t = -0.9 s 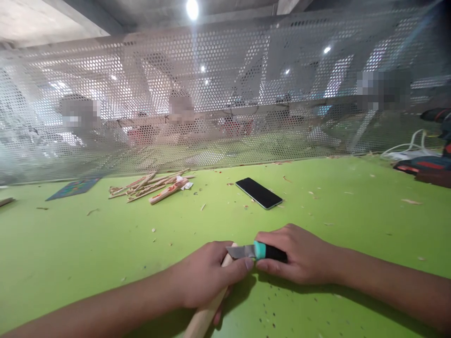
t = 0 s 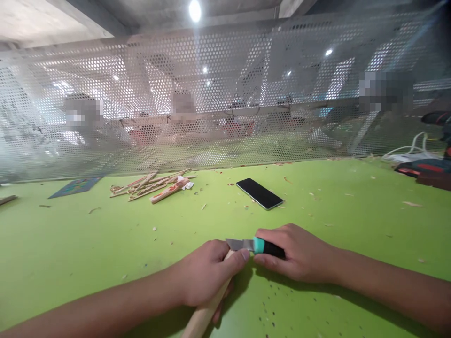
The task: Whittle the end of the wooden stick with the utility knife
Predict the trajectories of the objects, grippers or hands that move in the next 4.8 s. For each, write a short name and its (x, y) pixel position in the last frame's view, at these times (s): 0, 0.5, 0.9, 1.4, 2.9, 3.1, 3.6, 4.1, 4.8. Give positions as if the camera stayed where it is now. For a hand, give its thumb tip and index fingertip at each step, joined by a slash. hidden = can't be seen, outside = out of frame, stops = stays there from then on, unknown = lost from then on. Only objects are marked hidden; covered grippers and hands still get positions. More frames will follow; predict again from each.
left hand: (253, 251)/(232, 285) (255, 254)/(234, 280) (254, 255)/(233, 284) (253, 255)/(229, 286) (256, 261)/(235, 285) (253, 257)/(231, 283) (260, 270)/(238, 282) (257, 259)/(233, 283) (260, 267)/(238, 282)

